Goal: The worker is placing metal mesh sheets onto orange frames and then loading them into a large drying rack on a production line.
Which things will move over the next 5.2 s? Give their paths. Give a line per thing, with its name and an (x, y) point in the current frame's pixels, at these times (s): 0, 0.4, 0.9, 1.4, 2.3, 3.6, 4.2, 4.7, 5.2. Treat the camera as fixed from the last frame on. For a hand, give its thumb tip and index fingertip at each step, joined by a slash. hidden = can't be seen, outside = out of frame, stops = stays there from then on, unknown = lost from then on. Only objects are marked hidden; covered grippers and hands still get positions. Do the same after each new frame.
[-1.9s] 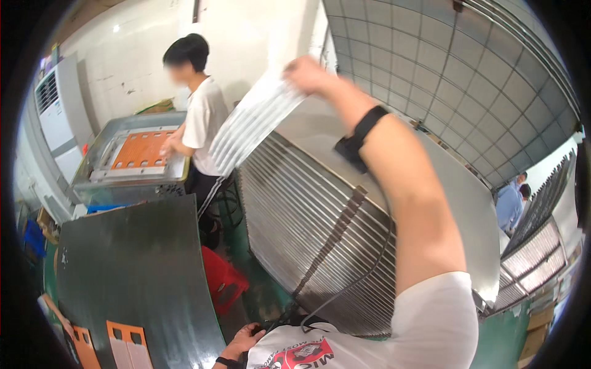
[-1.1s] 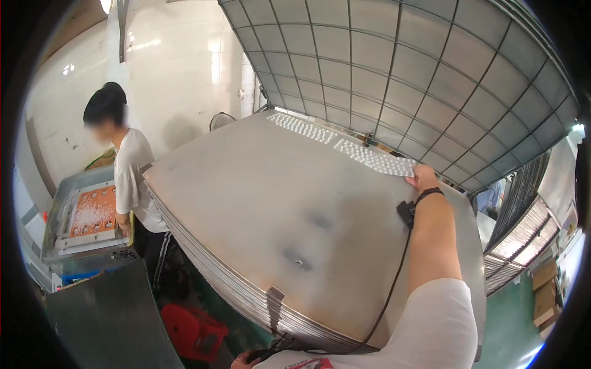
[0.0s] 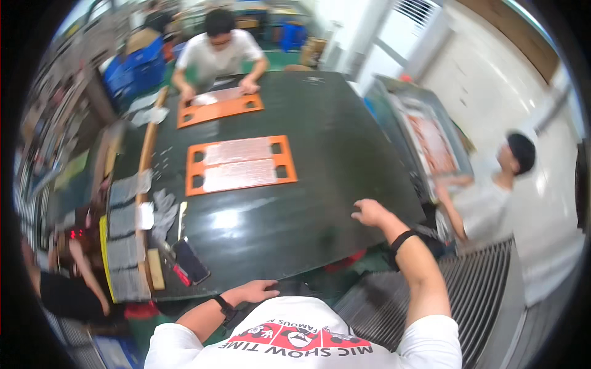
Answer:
orange frame with four cutouts: (240, 164) (239, 168) (268, 217) (285, 240) (287, 241) (289, 243) (299, 254) (302, 235) (305, 233)
perforated silver metal sheet: (237, 150) (237, 150) (269, 201) (284, 222) (284, 224) (286, 227) (299, 240) hidden hidden
perforated silver metal sheet: (240, 174) (240, 174) (265, 234) (292, 255) (291, 256) (294, 259) (298, 268) hidden hidden
left hand: (277, 292)/(275, 281) (272, 320)/(263, 314) (281, 270)/(266, 254) (277, 278)/(258, 258) (267, 266)/(247, 247) (243, 254)/(232, 237) (227, 247)/(235, 237) (246, 225)/(235, 233) (242, 219)/(231, 228)
right hand: (353, 215)/(355, 205) (283, 194)/(288, 175) (322, 243)/(327, 230) (299, 267)/(300, 245) (302, 249)/(310, 228) (344, 236)/(339, 228) (356, 262)/(356, 248) (356, 238)/(356, 245) (358, 232)/(357, 239)

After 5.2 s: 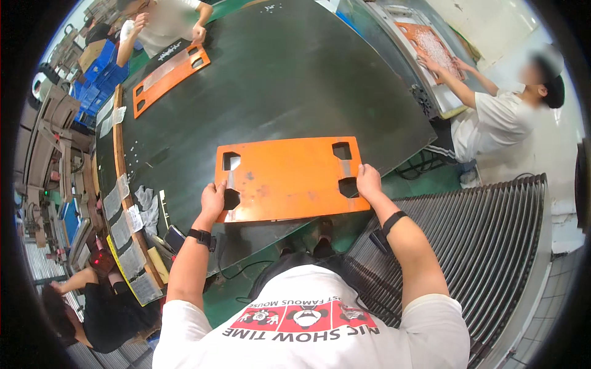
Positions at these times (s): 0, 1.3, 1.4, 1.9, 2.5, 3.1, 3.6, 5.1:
orange frame with four cutouts: (291, 179) (398, 119) (395, 119) stops
perforated silver metal sheet: hidden (291, 203) (291, 203) (291, 203) (295, 207) (333, 209) (425, 202) outside
left hand: (224, 180)/(218, 192) (252, 260)/(247, 253) (251, 263)/(247, 258) (259, 269)/(256, 264) (264, 284)/(261, 281) (249, 254)/(248, 250) (284, 262)/(284, 257) (317, 269)/(317, 261)
right hand: (360, 164)/(361, 172) (381, 133)/(373, 132) (377, 144)/(368, 154) (343, 193)/(340, 204) (338, 197)/(335, 201) (382, 205)/(379, 209) (459, 190)/(460, 194) unknown

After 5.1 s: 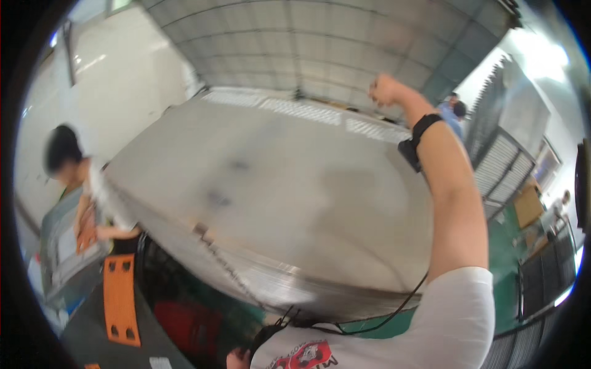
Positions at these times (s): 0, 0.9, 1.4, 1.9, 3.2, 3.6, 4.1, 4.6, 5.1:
perforated silver metal sheet: (161, 363) (161, 363) (167, 367) (172, 350) (181, 86) (218, 106) (228, 104) hidden hidden
left hand: (248, 351)/(244, 351) outside outside outside outside (194, 348)/(192, 347) (198, 357)/(197, 357) outside outside
right hand: (375, 96)/(379, 102) (165, 338)/(155, 339) (177, 333)/(164, 333) (169, 316)/(174, 320) (221, 74)/(218, 75) (267, 100)/(266, 100) (134, 106)/(141, 105) (140, 366)/(132, 362) outside

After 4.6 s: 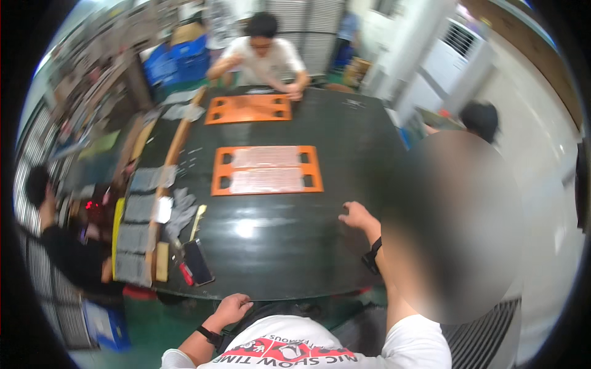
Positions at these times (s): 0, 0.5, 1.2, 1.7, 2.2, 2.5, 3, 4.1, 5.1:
orange frame with four cutouts: (267, 170) (268, 180) (312, 257) (308, 257) (312, 258) (311, 252) (310, 257) (308, 275) (319, 259)
perforated silver metal sheet: (265, 156) (270, 167) (313, 245) (313, 243) (314, 243) (318, 242) (315, 242) (310, 261) hidden
perforated silver metal sheet: (266, 181) (267, 192) (320, 278) (315, 276) (315, 276) (309, 276) (314, 279) (308, 292) hidden
left hand: (252, 305)/(250, 302) (245, 326)/(241, 323) (300, 288)/(291, 267) (306, 288)/(290, 268) (324, 281)/(313, 259) (295, 277)/(279, 257) (306, 260)/(291, 239) (257, 266)/(258, 253) (271, 234)/(258, 239)
right hand: (341, 217)/(346, 206) (306, 214)/(315, 203) (353, 281)/(360, 270) (329, 279)/(340, 259) (332, 279)/(344, 258) (339, 275)/(351, 256) (330, 248)/(339, 229) (366, 283)/(362, 274) (371, 274)/(369, 281)

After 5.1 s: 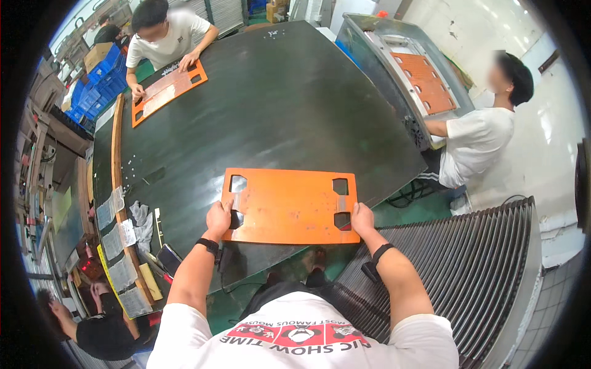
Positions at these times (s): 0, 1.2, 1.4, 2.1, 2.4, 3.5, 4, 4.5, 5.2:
orange frame with four cutouts: (290, 206) (380, 159) (386, 150) stops
perforated silver metal sheet: hidden (290, 224) (284, 225) (284, 225) (283, 226) (314, 232) (516, 216) (529, 277) hidden
left hand: (231, 200)/(223, 210) (287, 235)/(282, 221) (251, 285)/(246, 279) (248, 295)/(244, 293) (252, 307)/(248, 305) (243, 265)/(242, 263) (255, 253)/(256, 249) (262, 239)/(261, 234) (275, 235)/(272, 234)
right hand: (355, 202)/(356, 210) (395, 173)/(389, 163) (391, 160)/(386, 154) (333, 225)/(327, 230) (329, 216)/(322, 219) (356, 233)/(356, 232) (542, 232)/(540, 229) (520, 312)/(521, 308) (542, 266)/(541, 266)

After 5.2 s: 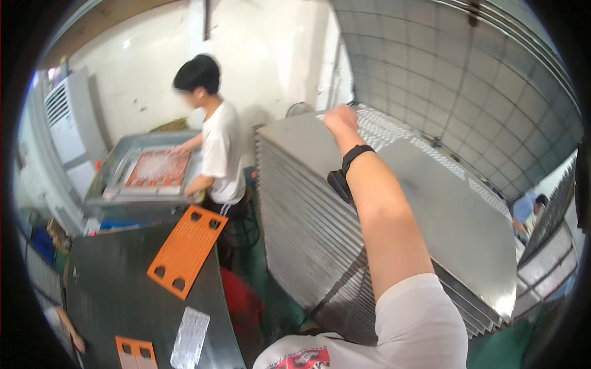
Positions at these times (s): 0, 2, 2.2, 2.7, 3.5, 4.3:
perforated silver metal sheet: (189, 339) (205, 321) (213, 300) (366, 132) (434, 165) hidden
left hand: (236, 359)/(236, 360) outside outside (242, 367)/outside (263, 315)/(261, 317) outside
right hand: (335, 114)/(337, 114) (221, 291)/(224, 292) (217, 278)/(214, 277) (412, 98)/(408, 103) (462, 183)/(459, 182) (187, 259)/(191, 253)

